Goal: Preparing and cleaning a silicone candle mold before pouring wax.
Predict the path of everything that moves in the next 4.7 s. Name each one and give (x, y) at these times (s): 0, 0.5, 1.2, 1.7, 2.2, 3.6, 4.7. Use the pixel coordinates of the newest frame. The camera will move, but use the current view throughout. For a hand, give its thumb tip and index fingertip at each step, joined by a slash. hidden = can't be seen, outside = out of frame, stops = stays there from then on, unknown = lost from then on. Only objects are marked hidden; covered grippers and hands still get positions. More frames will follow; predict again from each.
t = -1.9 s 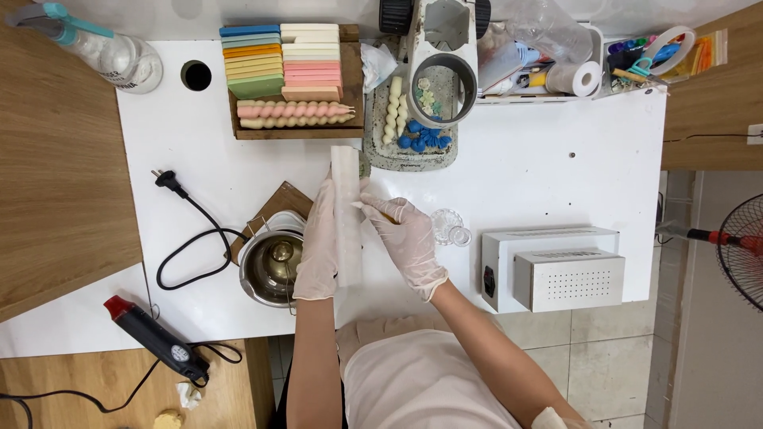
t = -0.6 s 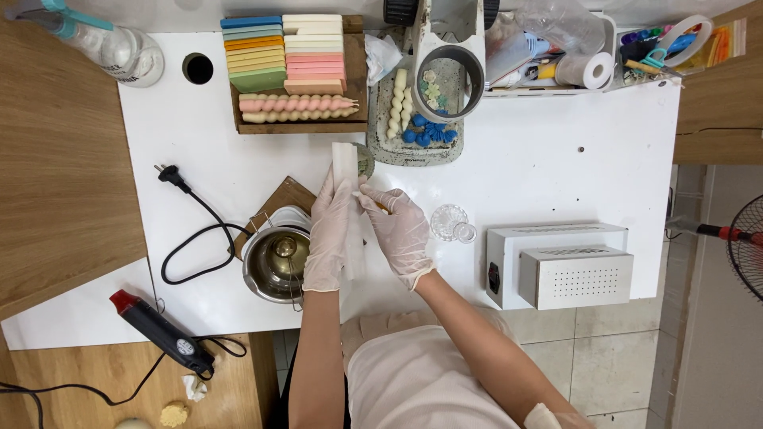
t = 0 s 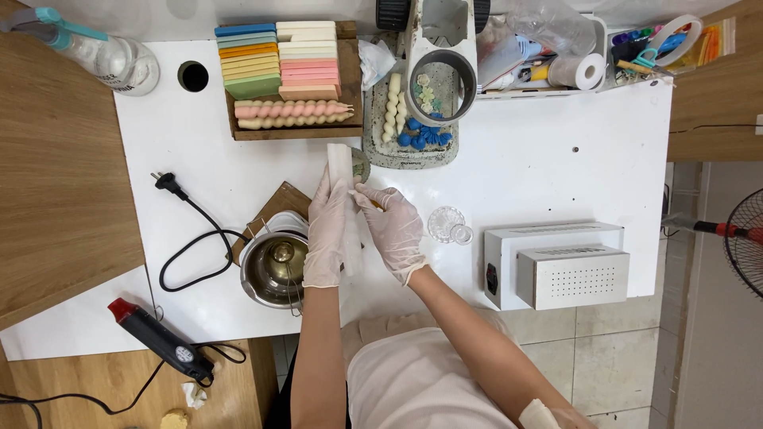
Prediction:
long white silicone candle mold: (348, 211) (349, 207) (354, 187) (341, 193) (336, 199) (410, 231) (420, 226)
yellow-handled craft knife: (376, 204) (377, 198) (383, 177) (380, 177) (406, 180) (441, 223) (452, 221)
left hand: (342, 182)/(337, 161) (342, 178)/(336, 156) (336, 156)/(337, 142) (330, 165)/(323, 147) (309, 174)/(327, 157) (416, 232)/(400, 214) (340, 147)/(334, 150)
right hand: (356, 198)/(362, 187) (355, 191)/(360, 180) (367, 169)/(370, 179) (367, 173)/(386, 185) (384, 195)/(389, 185) (409, 239)/(417, 220) (418, 233)/(434, 224)

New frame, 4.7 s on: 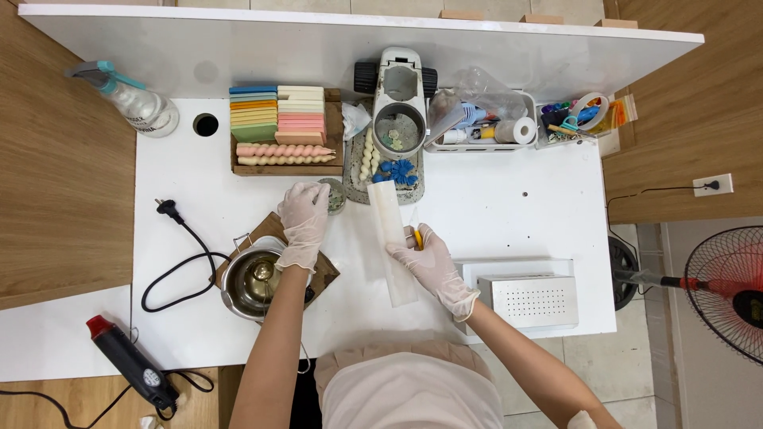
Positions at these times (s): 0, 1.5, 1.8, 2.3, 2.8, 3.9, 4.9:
long white silicone candle mold: (392, 243) (412, 248) (425, 245) (416, 227) (371, 270) (345, 297) (351, 296)
yellow-handled craft knife: (418, 238) (440, 237) (454, 238) (454, 234) (432, 281) (395, 261) (396, 270)
right hand: (390, 248)/(404, 243) (413, 252)/(425, 235) (427, 257)/(441, 240) (418, 247)/(426, 232) (432, 282)/(413, 261) (371, 260)/(374, 236) (374, 266)/(377, 242)

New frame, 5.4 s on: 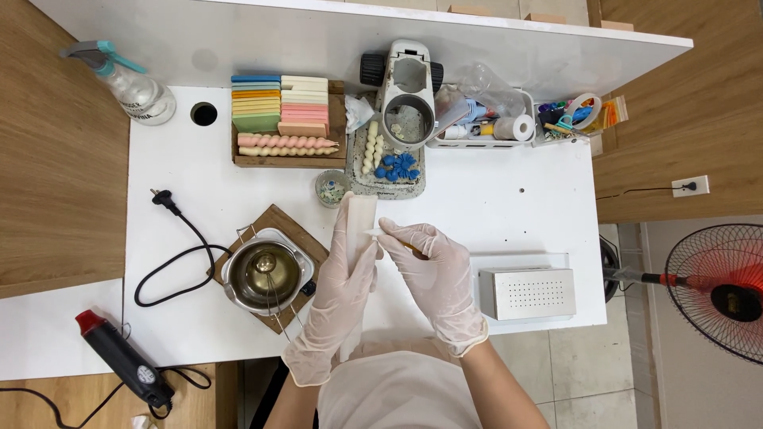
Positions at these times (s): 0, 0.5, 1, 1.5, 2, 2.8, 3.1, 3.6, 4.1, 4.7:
long white silicone candle mold: (356, 274) (354, 274) (345, 264) (334, 262) (339, 258) (338, 257) (335, 257) (335, 256) (331, 256) (329, 255)
yellow-handled craft knife: (410, 248) (404, 241) (376, 225) (357, 220) (359, 209) (361, 208) stops
left hand: (374, 250)/(341, 197) (373, 248)/(340, 197) (353, 232)/(336, 200) (339, 229)/(319, 207) (344, 226)/(333, 209) (339, 224)/(335, 215) (340, 223)/(336, 211) (338, 222)/(339, 215) (331, 220)/(335, 216) (331, 221)/(334, 216)
right hand: (384, 241)/(388, 222) (379, 235)/(381, 217) (358, 221)/(362, 211) (338, 217)/(342, 213) (341, 200)/(343, 200) (345, 203)/(347, 201) stops

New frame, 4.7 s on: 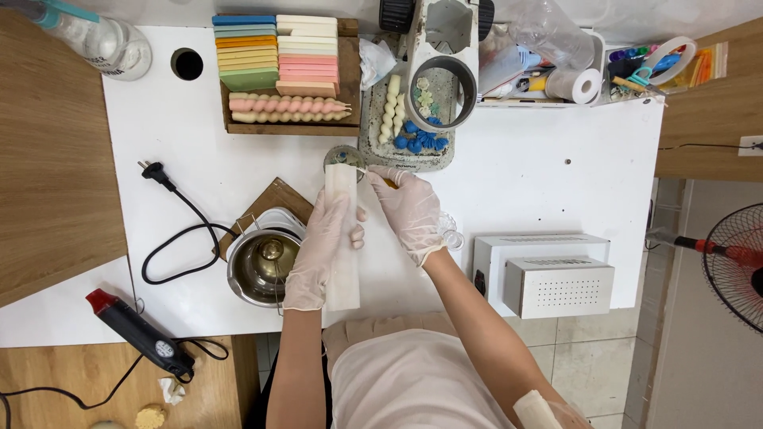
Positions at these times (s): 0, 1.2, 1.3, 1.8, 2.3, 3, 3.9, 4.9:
yellow-handled craft knife: (389, 182) (385, 189) (377, 194) (378, 188) (383, 183) (380, 176) (379, 175) (373, 178)
left hand: (346, 197)/(350, 188) (351, 197)/(354, 184) (352, 194)/(355, 184) (352, 197)/(349, 182) (355, 192)/(355, 176) (355, 187)/(347, 169) (358, 193)/(340, 164) (356, 195)/(329, 165)
right hand: (370, 177)/(374, 171) (366, 185)/(371, 176) (360, 190)/(361, 180) (359, 183)/(363, 174) (362, 177)/(367, 171) stops

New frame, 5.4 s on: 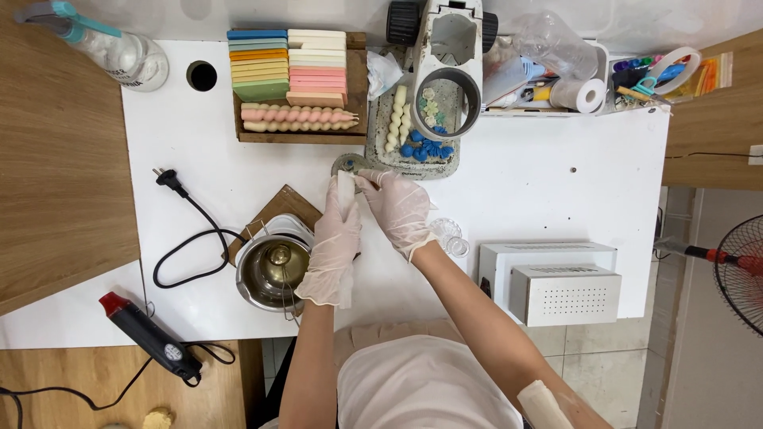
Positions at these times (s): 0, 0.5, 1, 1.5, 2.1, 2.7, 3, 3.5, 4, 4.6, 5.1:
long white silicone candle mold: (346, 238) (346, 239) (342, 238) (345, 239) (341, 233) (346, 234) (352, 236) (347, 236) (351, 236) (347, 215) (346, 214)
yellow-handled craft knife: (373, 185) (375, 186) (372, 185) (377, 185) (378, 197) (379, 191) (378, 182) (377, 182) (379, 176) (389, 177) (387, 179)
left hand: (356, 207)/(333, 176) (354, 206)/(337, 176) (354, 201)/(351, 182) (353, 200)/(352, 183) (343, 191)/(351, 189) (349, 194)/(351, 184) (351, 195)/(353, 184) (345, 194)/(346, 188) (347, 194)/(348, 188) (336, 175)/(353, 185) (333, 174)/(350, 182)
right hand: (359, 180)/(364, 175) (357, 180)/(364, 175) (357, 183)/(362, 178) (362, 180)/(366, 175) (364, 194)/(366, 183) (366, 193)/(369, 184) (365, 180)/(370, 174) (365, 179)/(369, 174) (366, 172)/(374, 174) (378, 179)/(394, 187) (380, 181)/(381, 170)

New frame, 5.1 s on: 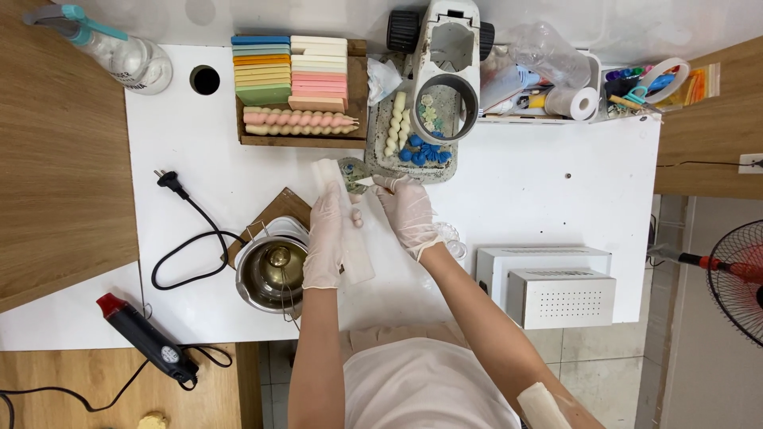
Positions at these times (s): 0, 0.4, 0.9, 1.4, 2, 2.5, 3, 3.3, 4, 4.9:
long white silicone candle mold: (345, 222) (345, 221) (338, 224) (349, 267) (368, 292) (393, 328) (407, 365) outside (409, 367) (385, 328)
yellow-handled craft knife: (384, 187) (403, 194) (401, 207) (375, 249) (357, 245) stops
left hand: (332, 182)/(348, 190) (333, 181)/(348, 189) (329, 186)/(342, 191) (318, 233)/(349, 219) (337, 266)/(350, 254) (361, 324)/(375, 296) (433, 416)/(404, 364) outside outside/(377, 394) (341, 402)/(347, 373)
right hand: (377, 189)/(378, 179) (392, 192)/(393, 182) (386, 208)/(390, 199) (377, 230)/(379, 220) (401, 325)/(380, 300) (428, 337)/(375, 340) (422, 374)/(382, 339) (414, 380)/(379, 351) (450, 297)/(430, 267) (428, 277)/(420, 245)

